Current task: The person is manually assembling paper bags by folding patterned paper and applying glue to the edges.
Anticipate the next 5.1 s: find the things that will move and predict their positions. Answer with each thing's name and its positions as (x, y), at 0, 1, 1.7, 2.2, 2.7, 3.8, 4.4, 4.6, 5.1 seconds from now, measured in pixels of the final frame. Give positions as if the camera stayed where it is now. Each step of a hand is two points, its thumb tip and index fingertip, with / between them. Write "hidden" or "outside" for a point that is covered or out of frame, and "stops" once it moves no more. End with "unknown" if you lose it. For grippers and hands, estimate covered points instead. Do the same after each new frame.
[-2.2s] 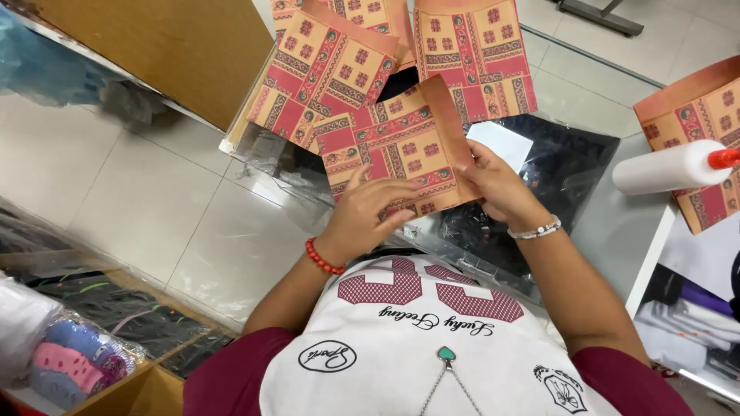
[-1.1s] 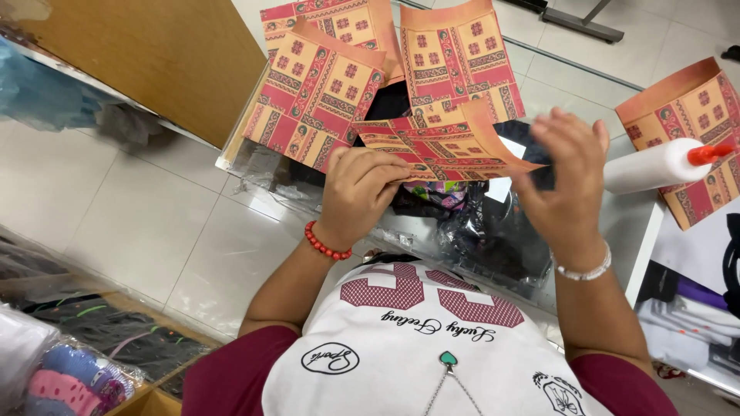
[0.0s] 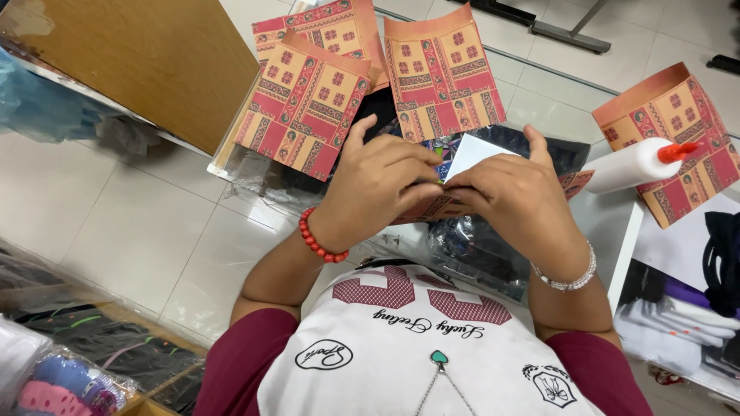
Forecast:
red and tan patterned paper bag: (445, 205) (442, 200) (459, 191) (434, 195) (429, 196) (471, 174) (451, 185) stops
left hand: (443, 185)/(431, 180) (425, 188)/(407, 172) (437, 197)/(427, 165) (405, 172)/(388, 183) (393, 183)/(388, 149) (404, 229)/(409, 226) (388, 210)/(395, 178) (403, 175)/(393, 132) (404, 160)/(397, 125)
right hand: (454, 187)/(457, 192) (462, 194)/(464, 190) (470, 178)/(473, 178) (476, 173)/(479, 175) (463, 179)/(474, 180) (605, 240)/(616, 186) outside outside outside

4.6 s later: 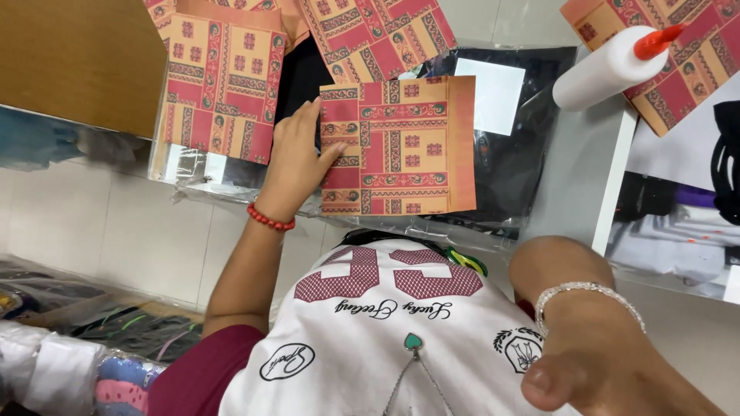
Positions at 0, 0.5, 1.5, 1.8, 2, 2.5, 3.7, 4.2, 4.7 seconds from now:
red and tan patterned paper bag: (398, 147) (401, 149) (405, 155) (399, 160) (397, 163) (398, 164) (372, 166) (361, 168) (360, 171)
left hand: (344, 144)/(320, 98) (344, 126)/(327, 87) (341, 118)/(337, 82) (327, 107)/(329, 105) (327, 106)/(329, 106) (322, 118)/(322, 118) (324, 114)/(321, 116) (306, 117)/(306, 118) (305, 123)/(306, 119)
right hand: (677, 410)/(649, 399) (717, 383)/(695, 370) (371, 96)/(366, 78) (377, 96)/(378, 94) (379, 99)/(377, 98) (383, 103)/(381, 98) (418, 86)/(420, 78) (429, 76)/(427, 69) (415, 85)/(410, 77)

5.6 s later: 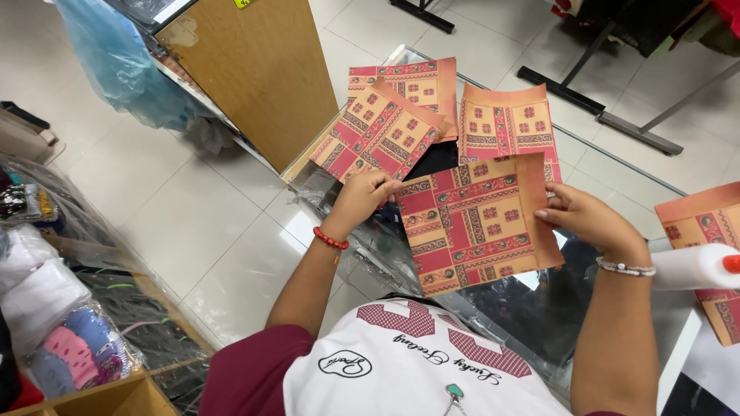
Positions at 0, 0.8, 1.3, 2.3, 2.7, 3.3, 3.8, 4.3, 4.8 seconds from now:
red and tan patterned paper bag: (478, 224) (525, 191) (472, 148) (457, 136) stops
red and tan patterned paper bag: (376, 136) (368, 136) (333, 98) (354, 128) (309, 121) (382, 157) stops
red and tan patterned paper bag: (505, 127) (505, 127) (505, 127) (519, 142) (578, 101) (438, 174) (503, 235) (522, 254) (516, 257)
left hand: (399, 179)/(392, 202) (375, 196)/(367, 187) (291, 151)/(288, 144) (306, 157)/(292, 144) (260, 175)/(252, 176) (432, 226)/(447, 221) (487, 294)/(500, 294) (559, 295)/(571, 266) (545, 239)/(554, 237)
right hand: (537, 209)/(526, 190) (593, 184)/(586, 152) (559, 113)/(575, 95) (549, 169)/(560, 152) (583, 144)/(609, 122) (517, 197)/(528, 174) (551, 230)/(568, 199) (577, 251)/(589, 217) (550, 330)/(540, 306)

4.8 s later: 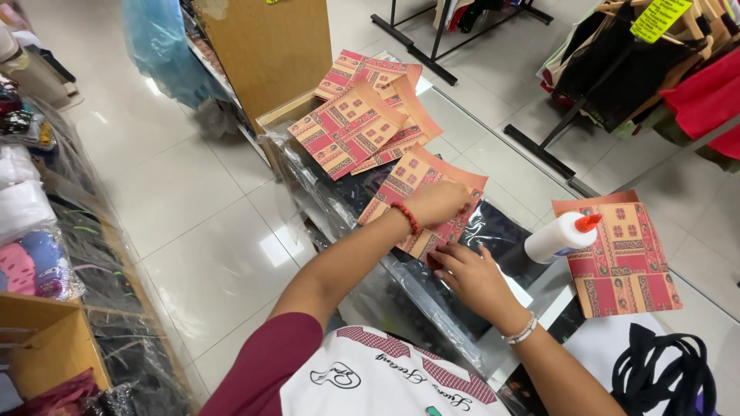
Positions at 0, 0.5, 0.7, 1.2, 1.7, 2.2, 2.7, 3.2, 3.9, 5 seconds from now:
red and tan patterned paper bag: (419, 206) (415, 212) (413, 207) (422, 201) (426, 199) (432, 198) (433, 197) (432, 198) (436, 197) (454, 175)
left hand: (455, 212)/(463, 213) (470, 201)/(483, 192) (468, 202)/(479, 201) (469, 200)/(483, 203) (465, 201)/(466, 203) (464, 196)/(467, 198) (463, 190)/(464, 193) (462, 191)/(465, 193) (462, 188)/(465, 191) (463, 195)/(470, 185)
right hand: (435, 272)/(434, 256) (431, 280)/(428, 268) (431, 281)/(430, 269) (428, 273)/(425, 264) (429, 274)/(424, 262) (431, 276)/(426, 265) (429, 283)/(425, 274) (430, 281)/(424, 273) (432, 288)/(424, 286) (588, 257)/(533, 236)

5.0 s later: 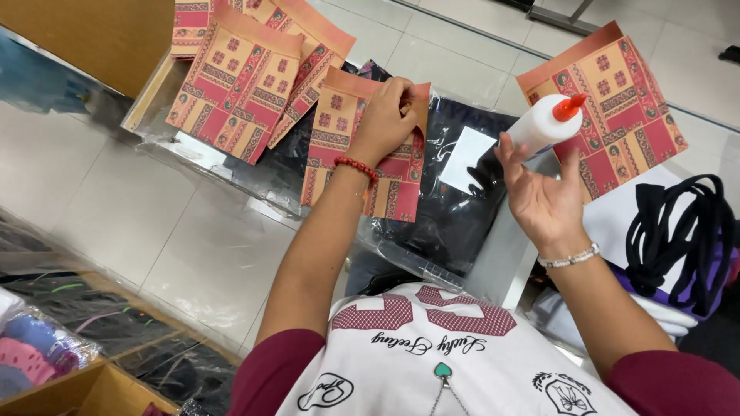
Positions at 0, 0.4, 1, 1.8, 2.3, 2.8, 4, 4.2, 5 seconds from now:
white glue bottle with orange nozzle: (541, 127) (524, 123) (493, 111) (494, 109) (496, 127) (498, 179) (481, 195) (479, 199) (483, 188)
left hand: (408, 114)/(411, 99) (407, 115)/(419, 119) (395, 109)/(397, 113) (400, 110)/(406, 115) (397, 107)/(406, 114) (396, 112)/(394, 109) (397, 114)/(400, 120) stops
right hand: (573, 145)/(502, 141) (547, 128)/(498, 125) (492, 119)/(513, 101) (481, 114)/(534, 89) (503, 131)/(508, 112) (507, 190)/(505, 167) (486, 214)/(507, 178) (485, 216)/(502, 176) (488, 205)/(509, 170)

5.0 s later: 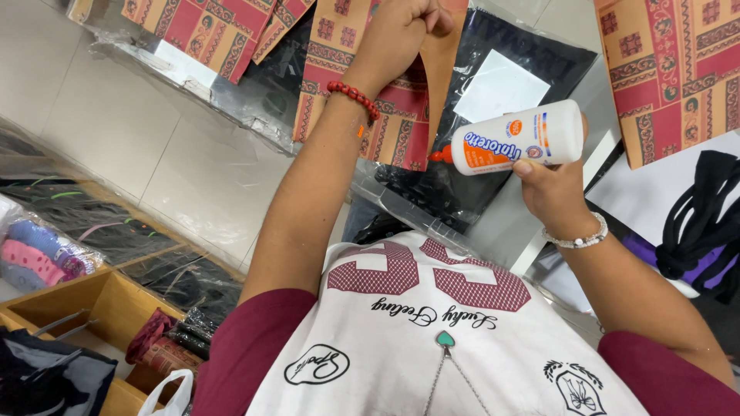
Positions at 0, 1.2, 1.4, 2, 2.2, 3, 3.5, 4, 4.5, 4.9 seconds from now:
white glue bottle with orange nozzle: (513, 139) (521, 123) (525, 116) (524, 107) (527, 99) (536, 80) (538, 67) (542, 50) (546, 32) (541, 33)
right hand: (516, 162)/(552, 118) (525, 144)/(563, 101) (527, 138)/(567, 94) (527, 125)/(560, 87) (529, 116)/(550, 82) (538, 96)/(560, 65) (544, 80)/(557, 49) (547, 61)/(566, 31) (549, 38)/(573, 13) (545, 40)/(567, 17)

